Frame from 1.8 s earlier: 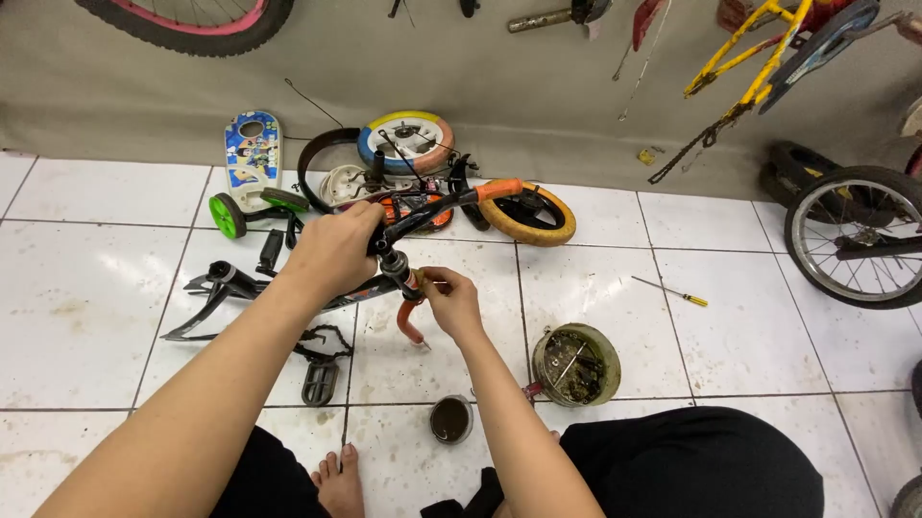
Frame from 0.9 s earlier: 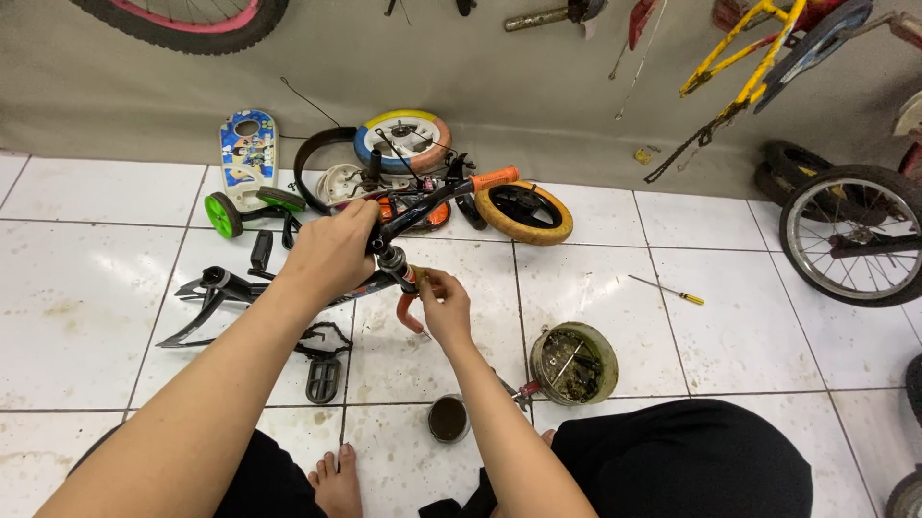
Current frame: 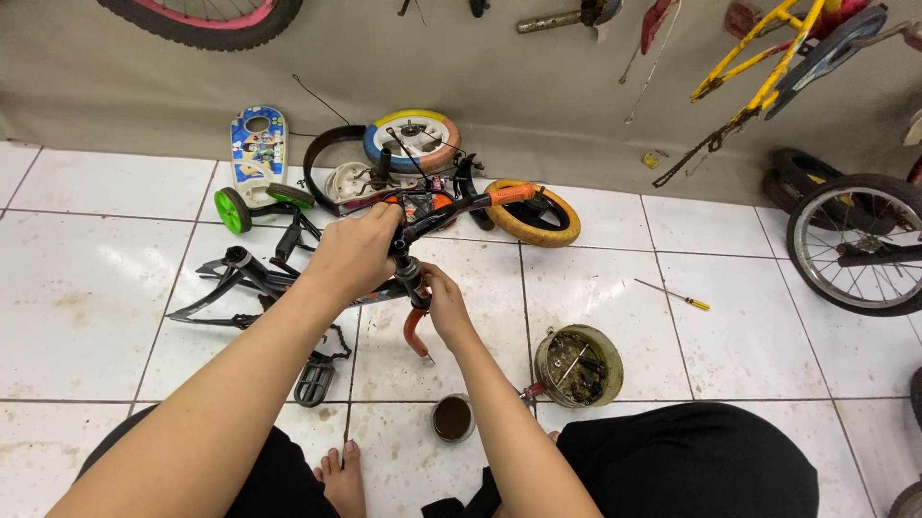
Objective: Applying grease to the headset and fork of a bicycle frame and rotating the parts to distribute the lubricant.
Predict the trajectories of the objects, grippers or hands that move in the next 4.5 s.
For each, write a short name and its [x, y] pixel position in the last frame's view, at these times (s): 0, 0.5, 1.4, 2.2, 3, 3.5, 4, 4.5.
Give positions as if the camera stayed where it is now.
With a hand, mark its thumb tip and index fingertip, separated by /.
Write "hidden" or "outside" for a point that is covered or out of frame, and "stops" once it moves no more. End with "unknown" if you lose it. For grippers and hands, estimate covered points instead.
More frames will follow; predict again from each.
black and orange child's bicycle frame with handlebar and fork: [403, 273] [404, 276] [388, 265] [384, 264] [387, 267] [392, 268] stops
small greasy yellow-brown sponge: hidden hidden [400, 261] [392, 277] [401, 292] [427, 286] [412, 296] [409, 300]
left hand: [376, 256]/[391, 224] [377, 257]/[392, 224] [363, 246]/[370, 219] [394, 251]/[373, 220] [389, 251]/[370, 225] stops
right hand: [428, 274]/[411, 264] [423, 283]/[413, 276] [402, 281]/[411, 267] [394, 281]/[400, 280] [402, 299]/[409, 297] [424, 297]/[432, 297] [417, 306]/[420, 301] [411, 307]/[413, 301]

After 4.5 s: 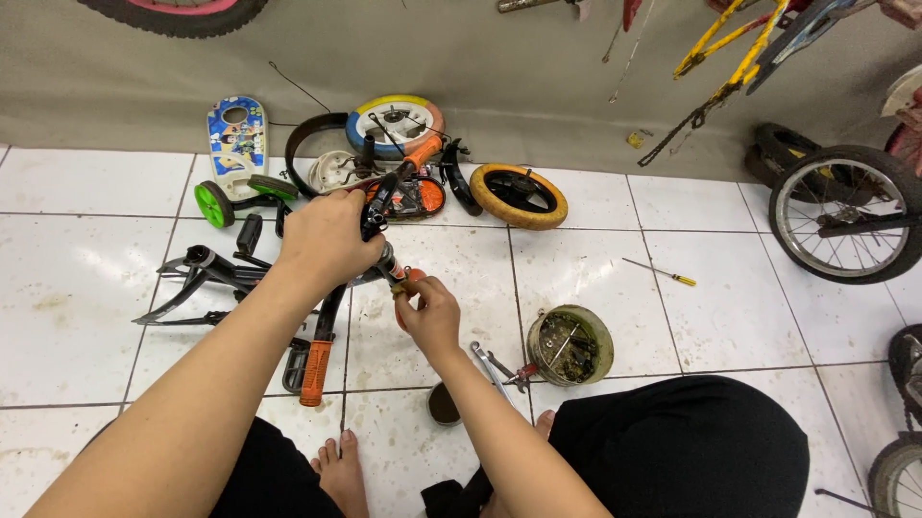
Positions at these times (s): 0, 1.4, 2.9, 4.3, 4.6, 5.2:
small greasy yellow-brown sponge: [399, 288] [391, 297] [415, 277] [413, 268] [412, 273] [409, 298]
left hand: [383, 238]/[357, 217] [383, 239]/[357, 217] [352, 235]/[357, 197] [357, 237]/[369, 207] stops
right hand: [401, 295]/[403, 289] [392, 304]/[389, 299] [420, 284]/[418, 274] [412, 275]/[435, 268] [411, 277]/[435, 280] [410, 302]/[416, 300]

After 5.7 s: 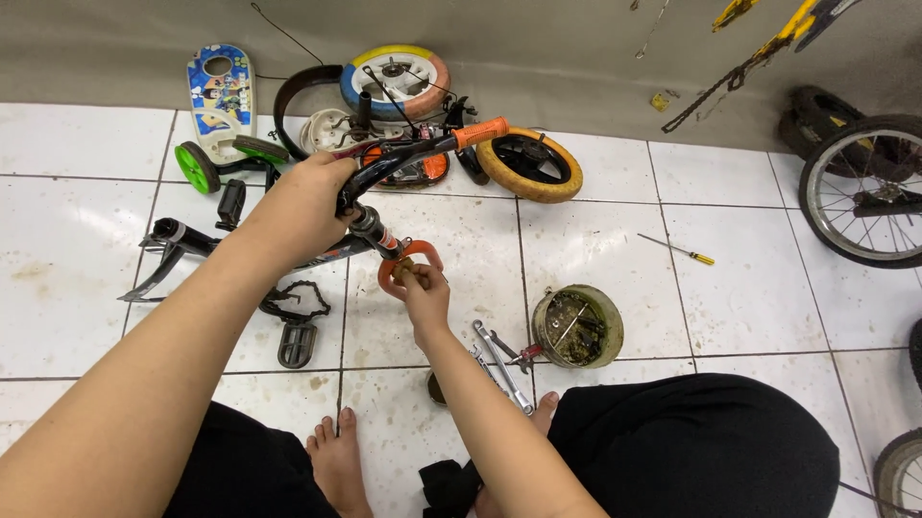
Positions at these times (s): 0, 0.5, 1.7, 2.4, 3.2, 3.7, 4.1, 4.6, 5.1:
small greasy yellow-brown sponge: [405, 269] [419, 271] [394, 297] [401, 298] [409, 303] [412, 305] [406, 319] [408, 268] [414, 276]
left hand: [347, 213]/[354, 175] [348, 215]/[354, 176] [357, 214]/[352, 188] [365, 215]/[349, 187] [361, 218]/[351, 188] [357, 214]/[349, 183] stops
right hand: [404, 273]/[406, 270] [423, 271]/[425, 271] [388, 299]/[398, 294] [399, 305]/[407, 296] [405, 303]/[400, 291] [406, 313]/[410, 303] [400, 325]/[411, 320] [405, 272]/[413, 274] [404, 283]/[404, 275]

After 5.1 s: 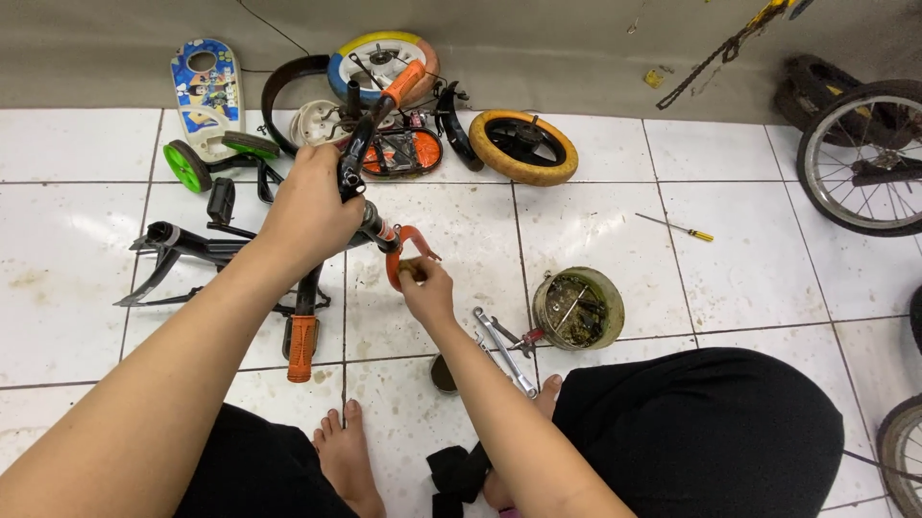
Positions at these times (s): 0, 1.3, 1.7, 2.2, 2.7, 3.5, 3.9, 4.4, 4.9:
small greasy yellow-brown sponge: [411, 266] [427, 305] [423, 303] [422, 303] [440, 296] [425, 303] stops
right hand: [401, 274]/[401, 266] [430, 310]/[421, 303] [418, 309]/[418, 299] [428, 309]/[424, 303] [437, 307]/[435, 296] [424, 304]/[425, 304] stops

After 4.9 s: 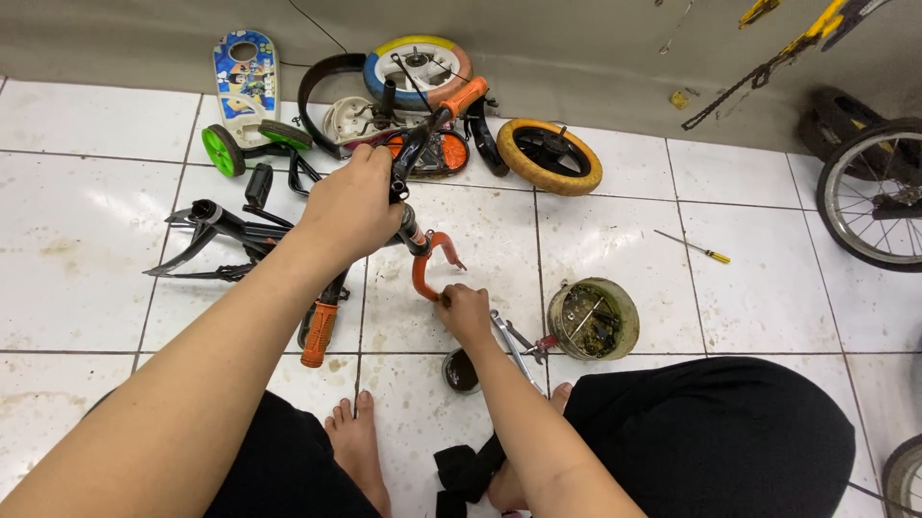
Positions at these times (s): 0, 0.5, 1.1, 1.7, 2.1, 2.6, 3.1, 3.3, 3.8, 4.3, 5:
small greasy yellow-brown sponge: [444, 299] [453, 293] [440, 283] [437, 246] [451, 254] [446, 252] [445, 248] [432, 247] [429, 240] [425, 250] [431, 250]
left hand: [391, 206]/[384, 173] [407, 198]/[389, 178] [401, 191]/[393, 164] [386, 205]/[407, 167] [388, 201]/[409, 166] [370, 192]/[388, 160] [370, 193]/[386, 162] [371, 193]/[387, 161] [371, 194]/[390, 162] [372, 191]/[387, 156] [375, 190]/[388, 154]
right hand: [441, 302]/[443, 300] [449, 295]/[446, 289] [436, 283]/[435, 278] [446, 248]/[442, 244] [458, 257]/[453, 255] [449, 255]/[447, 248] [432, 253]/[431, 244] [430, 254]/[431, 240] [437, 241]/[456, 238] [430, 257]/[446, 254] [434, 250]/[439, 241]

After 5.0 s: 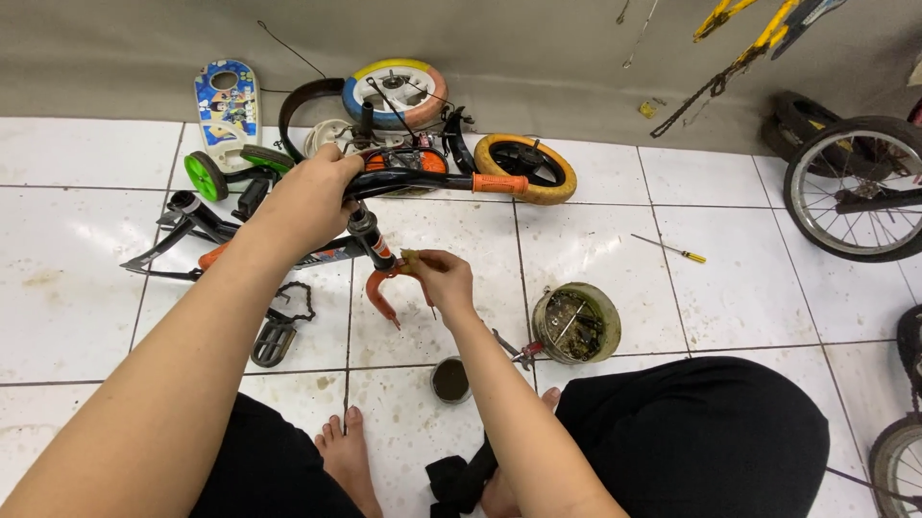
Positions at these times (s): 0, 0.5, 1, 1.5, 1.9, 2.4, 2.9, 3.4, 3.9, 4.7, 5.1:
small greasy yellow-brown sponge: [409, 262] [403, 274] [403, 270] [409, 283] [395, 271] [415, 274] [394, 267] [412, 263] [393, 275] [424, 301] [416, 283]
left hand: [348, 206]/[359, 171] [356, 210]/[364, 180] [358, 204]/[360, 179] [350, 205]/[358, 182] [350, 202]/[356, 181] [344, 199]/[352, 179] [346, 199]/[352, 182] [342, 199]/[348, 182] [349, 202]/[354, 181] [335, 199]/[339, 172] [342, 201]/[349, 176]
right hand: [411, 262]/[417, 253] [407, 278]/[408, 274] [391, 272]/[404, 270] [418, 281]/[414, 283] [406, 276]/[401, 273] [426, 275]/[422, 275] [403, 272]/[399, 269] [420, 268]/[415, 265] [401, 277]/[397, 279] [424, 302]/[425, 299] [416, 283]/[418, 284]

